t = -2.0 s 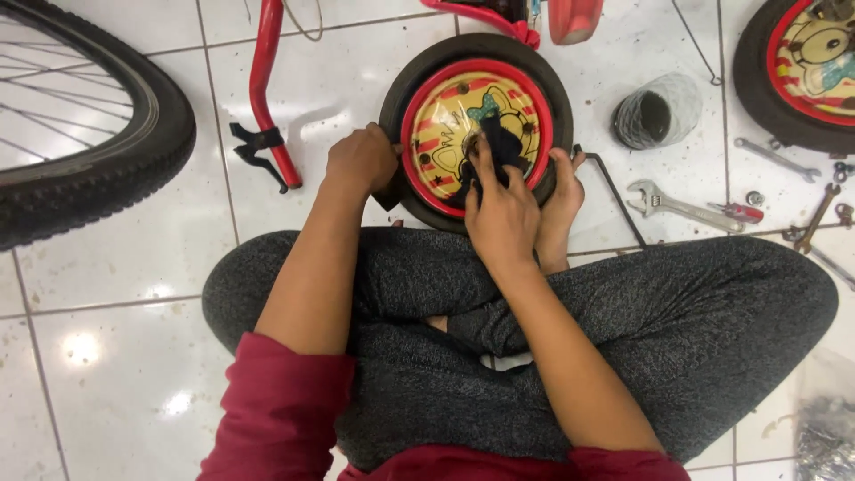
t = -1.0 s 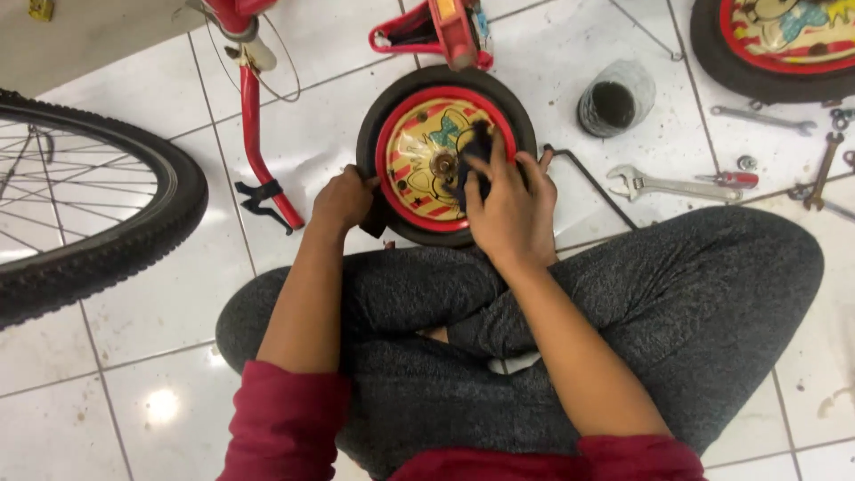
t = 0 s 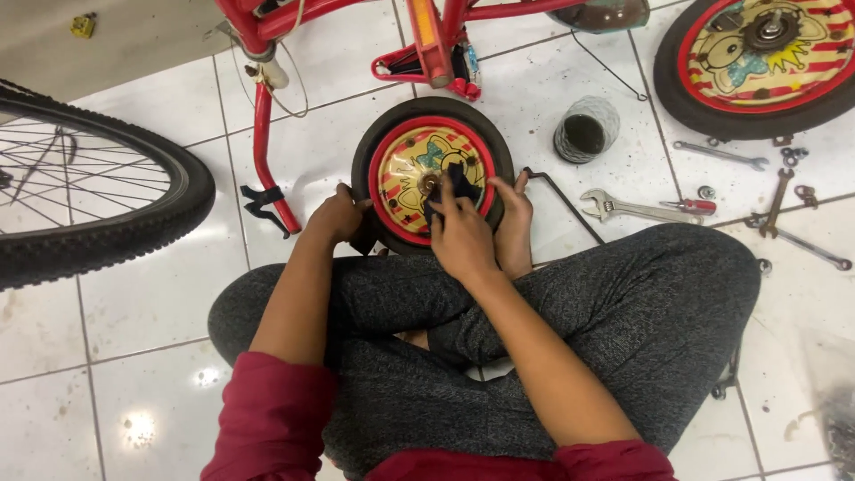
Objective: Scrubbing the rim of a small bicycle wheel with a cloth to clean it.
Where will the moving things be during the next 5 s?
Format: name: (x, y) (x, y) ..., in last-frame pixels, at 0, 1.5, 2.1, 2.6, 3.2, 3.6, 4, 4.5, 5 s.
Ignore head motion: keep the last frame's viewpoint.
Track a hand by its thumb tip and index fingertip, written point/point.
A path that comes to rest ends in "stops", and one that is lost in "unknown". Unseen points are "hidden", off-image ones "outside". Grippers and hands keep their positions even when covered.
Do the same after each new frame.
dark navy cloth: (453, 188) (446, 185) (449, 191) (453, 188) (454, 182) (449, 185) (433, 189) (441, 194) (438, 186)
right hand: (437, 215)/(448, 175) (432, 213)/(437, 173) (433, 218)/(438, 174) (435, 217)/(444, 174) (443, 208)/(457, 165) (449, 206)/(461, 158) (424, 214)/(423, 176) (433, 219)/(433, 176) (431, 211)/(424, 177)

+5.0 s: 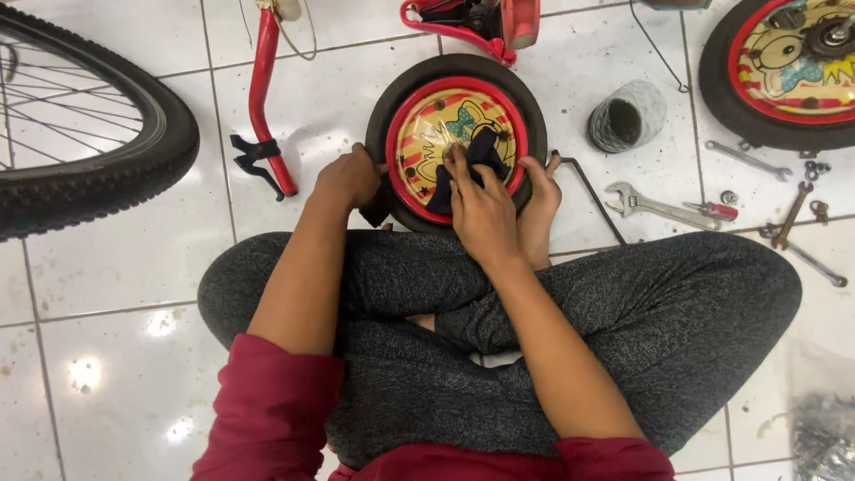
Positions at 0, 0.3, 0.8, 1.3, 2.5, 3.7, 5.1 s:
dark navy cloth: (470, 160) (447, 168) (461, 157) (470, 160) (490, 144) (481, 153) (462, 159)
right hand: (458, 187)/(457, 149) (441, 185)/(444, 156) (449, 192)/(449, 150) (485, 172)/(476, 156) (499, 156)/(502, 119) (487, 170)/(490, 134) (440, 185)/(457, 142)

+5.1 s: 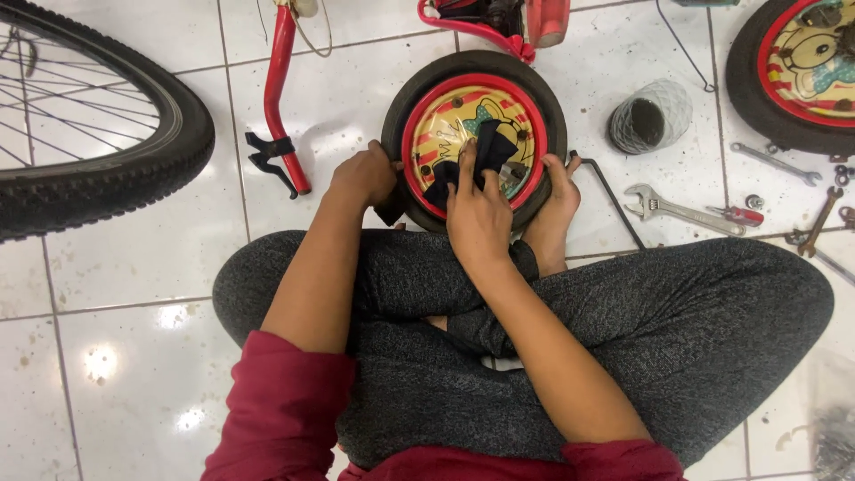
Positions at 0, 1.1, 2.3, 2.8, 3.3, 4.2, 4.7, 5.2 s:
dark navy cloth: (476, 156) (492, 153) (482, 156) (482, 141) (486, 160) (492, 165) (477, 162) (497, 182)
right hand: (452, 183)/(471, 139) (491, 174)/(518, 131) (479, 182)/(495, 137) (500, 151)/(512, 107) (488, 189)/(508, 142) (472, 193)/(485, 146) (444, 197)/(425, 154) (520, 178)/(511, 158)

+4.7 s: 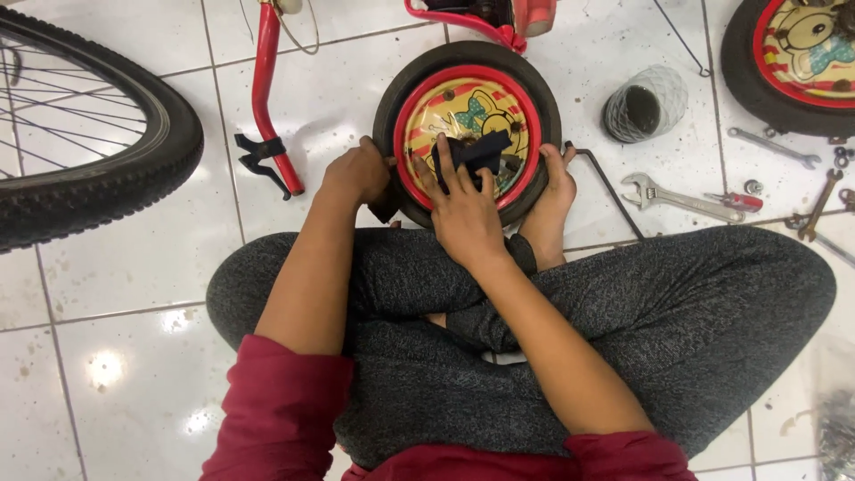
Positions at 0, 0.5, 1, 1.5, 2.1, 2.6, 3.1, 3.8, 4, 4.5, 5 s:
dark navy cloth: (470, 155) (490, 175) (470, 139) (473, 137) (488, 136) (480, 142) (479, 141) (489, 140) (485, 146) (477, 145) (477, 163)
right hand: (438, 192)/(416, 148) (514, 170)/(504, 149) (454, 185)/(458, 124) (465, 161)/(477, 141) (475, 139)/(496, 165) (466, 156)/(482, 147) (463, 164)/(473, 141) (465, 164)/(479, 140) (475, 151)/(493, 154) (471, 147)/(491, 156) (481, 158)/(507, 188)

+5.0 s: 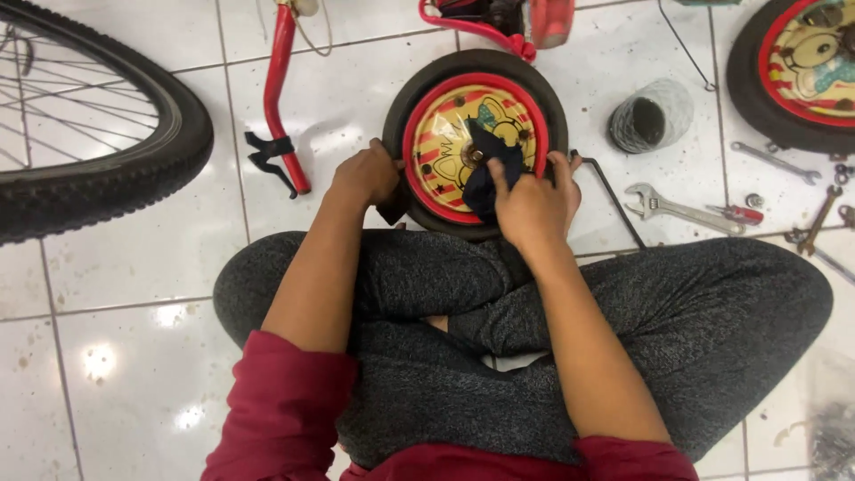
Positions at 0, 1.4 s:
dark navy cloth: (490, 168) (510, 147)
right hand: (495, 164)/(518, 195) (496, 149)/(517, 157)

